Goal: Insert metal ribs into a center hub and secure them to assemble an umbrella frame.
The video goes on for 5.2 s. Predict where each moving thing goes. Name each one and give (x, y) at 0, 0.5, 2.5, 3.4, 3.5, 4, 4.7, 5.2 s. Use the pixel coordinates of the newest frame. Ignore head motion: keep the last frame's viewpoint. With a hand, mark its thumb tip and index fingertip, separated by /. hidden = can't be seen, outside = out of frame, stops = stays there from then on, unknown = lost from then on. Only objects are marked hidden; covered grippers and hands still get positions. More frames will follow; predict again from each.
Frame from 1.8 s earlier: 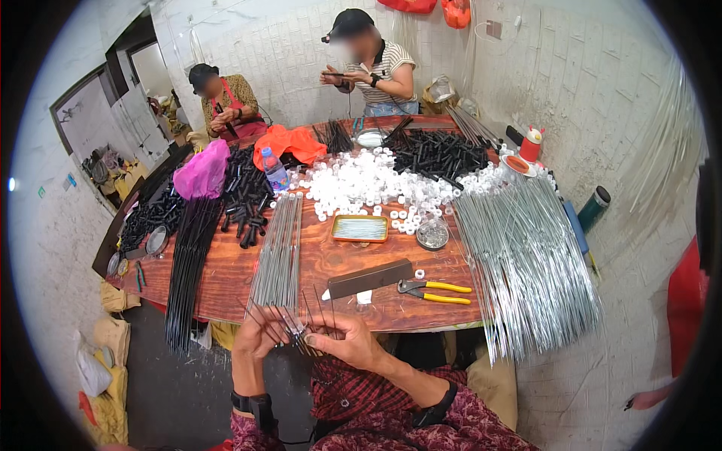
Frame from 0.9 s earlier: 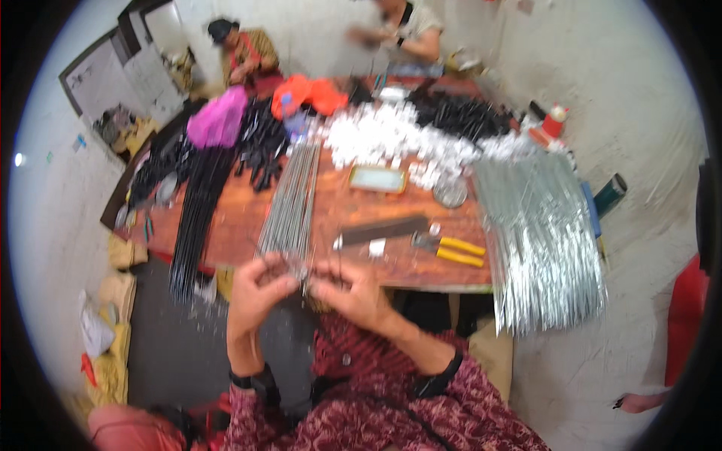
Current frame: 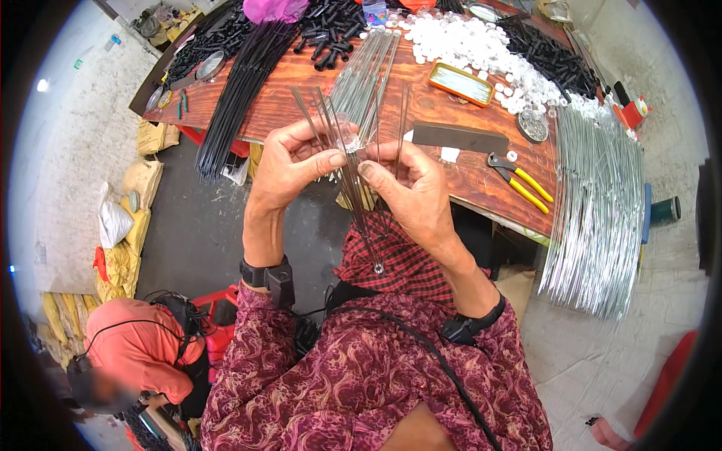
umbrella frame of dark ribs with clear hub: (351, 169) (354, 168) (356, 165) (349, 169) (349, 168) (342, 169) (358, 187) (367, 186)
left hand: (346, 159)/(346, 126) (348, 161)/(353, 131) (353, 152)/(356, 125) (343, 156)/(349, 128) (346, 154)/(351, 125) (333, 157)/(337, 127) (350, 179)/(353, 149) (363, 180)/(366, 146)
right hand: (367, 170)/(367, 155) (393, 161)/(367, 162) (360, 163)/(371, 159) (353, 168)/(357, 159) (351, 164)/(354, 158) (350, 164)/(350, 159) (366, 188)/(368, 176) (376, 195)/(372, 172)

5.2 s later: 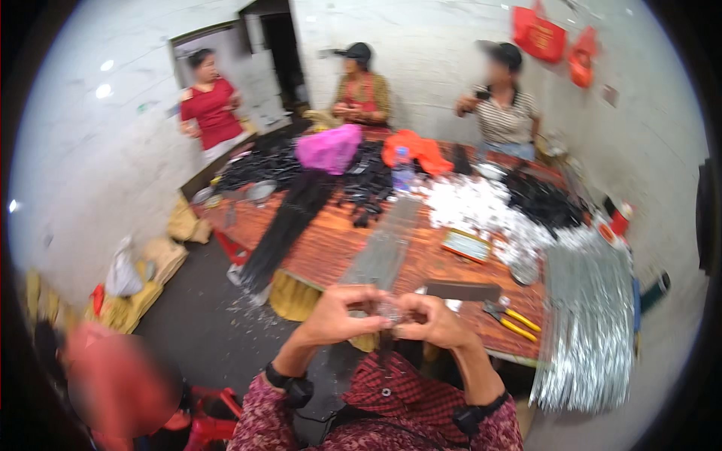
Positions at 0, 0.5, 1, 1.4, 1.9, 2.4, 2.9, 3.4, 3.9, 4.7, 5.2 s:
umbrella frame of dark ribs with clear hub: (387, 327) (373, 327) (365, 325) (357, 325) (357, 321) (365, 318) (361, 320) (363, 324) (373, 323) (382, 315) (374, 319)
left hand: (385, 323)/(390, 299) (376, 315)/(381, 301) (362, 314)/(365, 292) (356, 314)/(362, 298) (356, 311)/(362, 300) (361, 308)/(369, 295) (352, 309)/(364, 294) (355, 320)/(371, 305) (374, 317)/(392, 304) (370, 302)/(364, 277) (376, 310)/(370, 283)
right hand: (393, 334)/(391, 318) (386, 327)/(386, 316) (371, 325)/(372, 315) (361, 328)/(364, 320) (361, 327)/(367, 320) (371, 319)/(375, 314) (364, 319)/(367, 313) (367, 327)/(370, 324) (377, 325)/(384, 323) (383, 311)/(388, 310) (374, 317)/(382, 314)

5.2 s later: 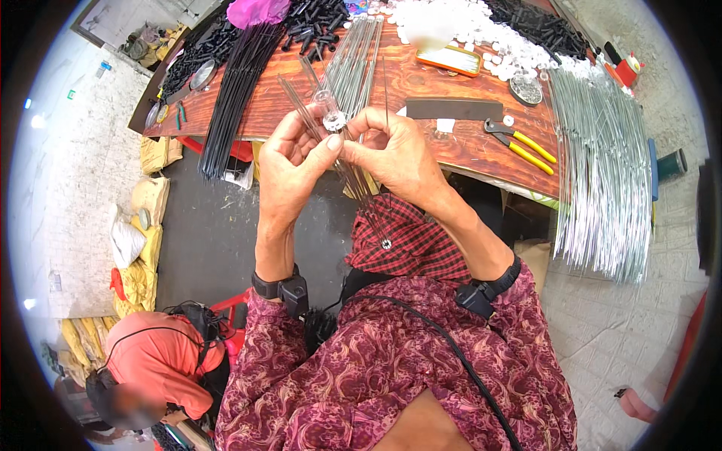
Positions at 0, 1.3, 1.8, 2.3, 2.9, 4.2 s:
umbrella frame of dark ribs with clear hub: (342, 151) (349, 148) (351, 150) (349, 151) (348, 146) (356, 142)
left hand: (339, 138)/(325, 106) (338, 131)/(336, 105) (347, 140)/(338, 107) (346, 140)/(335, 106) (340, 134)/(336, 103) (343, 143)/(340, 112)
right hand: (340, 150)/(352, 143) (350, 153)/(359, 148) (355, 153)/(368, 151) (356, 151)/(367, 150) (357, 144)/(370, 146) (369, 153)/(370, 156)

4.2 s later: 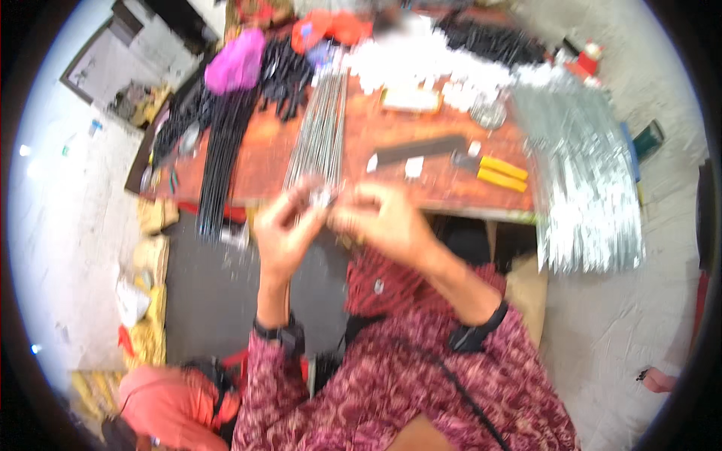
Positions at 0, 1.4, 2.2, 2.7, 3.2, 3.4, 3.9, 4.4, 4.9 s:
umbrella frame of dark ribs with clear hub: (328, 209) (333, 227) (338, 215) (336, 217) (337, 216) (340, 214) (340, 214) (338, 216) (317, 227)
left hand: (318, 211)/(312, 183) (333, 232)/(327, 195) (338, 203)/(328, 170) (338, 205)/(327, 172) (336, 203)/(324, 175) (339, 204)/(327, 175) (340, 206)/(329, 178) (337, 212)/(331, 178) (309, 226)/(309, 187)
right hand: (339, 218)/(342, 220) (347, 241)/(355, 235) (349, 219)/(363, 208) (350, 218)/(361, 204) (349, 217)/(358, 218) (350, 215)/(359, 220) (349, 217)/(357, 218) (344, 222)/(356, 224) (341, 248)/(353, 236)

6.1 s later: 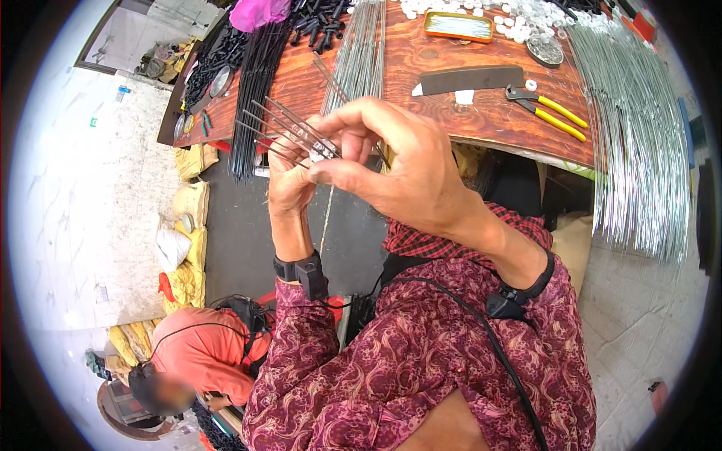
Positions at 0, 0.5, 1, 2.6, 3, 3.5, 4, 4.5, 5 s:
left hand: (321, 172)/(324, 120) (318, 166)/(320, 135) (309, 165)/(318, 130) (316, 170)/(321, 136) (319, 165)/(324, 134) (310, 162)/(320, 134) (313, 177)/(319, 138) (320, 172)/(322, 130) (315, 177)/(319, 147)
right hand: (327, 164)/(336, 139) (359, 150)/(364, 138) (354, 176)/(361, 163) (363, 172)/(368, 161) (366, 171)/(369, 159) (363, 164)/(370, 155) (366, 170)/(371, 161) (369, 165)/(371, 157) (366, 164)/(371, 158)

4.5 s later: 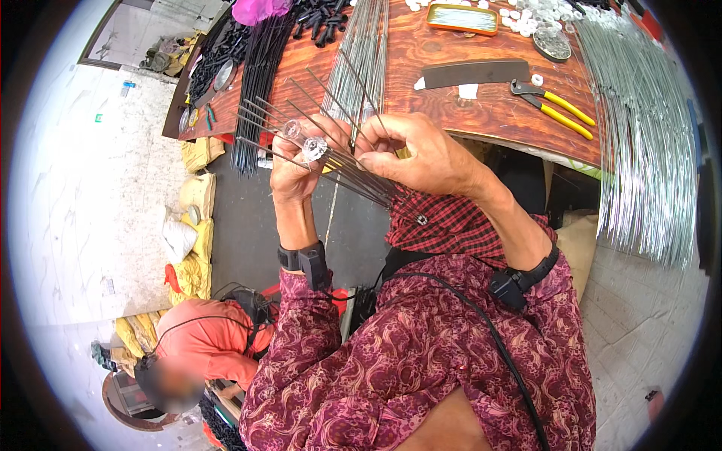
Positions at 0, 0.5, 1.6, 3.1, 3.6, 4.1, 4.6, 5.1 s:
left hand: (316, 170)/(318, 126) (312, 175)/(316, 143) (320, 161)/(323, 129) (310, 168)/(321, 139) (306, 161)/(322, 124) (312, 161)/(320, 125) (322, 164)/(326, 128) (326, 161)/(325, 120)
right hand: (366, 162)/(369, 154) (363, 161)/(369, 154) (366, 163)/(368, 154) (357, 170)/(370, 164) (365, 165)/(371, 156) (367, 164)/(372, 154) (373, 159)/(378, 150) (362, 158)/(371, 132)

